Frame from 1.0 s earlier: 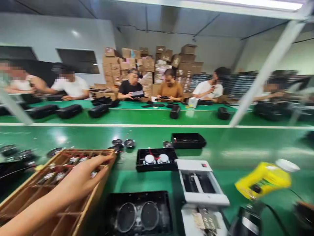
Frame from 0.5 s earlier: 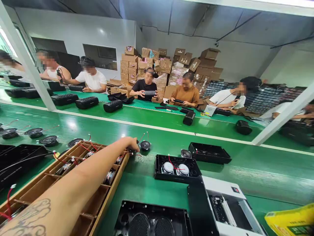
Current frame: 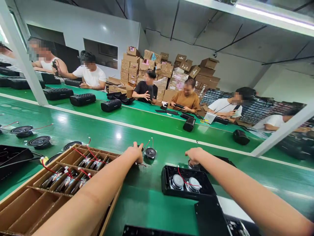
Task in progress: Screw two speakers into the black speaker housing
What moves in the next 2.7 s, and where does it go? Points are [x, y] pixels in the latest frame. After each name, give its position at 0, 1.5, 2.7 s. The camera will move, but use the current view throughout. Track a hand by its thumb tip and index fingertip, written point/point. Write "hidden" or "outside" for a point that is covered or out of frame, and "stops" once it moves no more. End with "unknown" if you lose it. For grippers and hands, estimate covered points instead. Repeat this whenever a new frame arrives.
round black speaker with wires: [150, 153] [167, 137] outside
left hand: [144, 154]/[141, 149] [158, 142]/[158, 133] outside
right hand: [184, 160]/[185, 156] [169, 146]/[172, 136] unknown

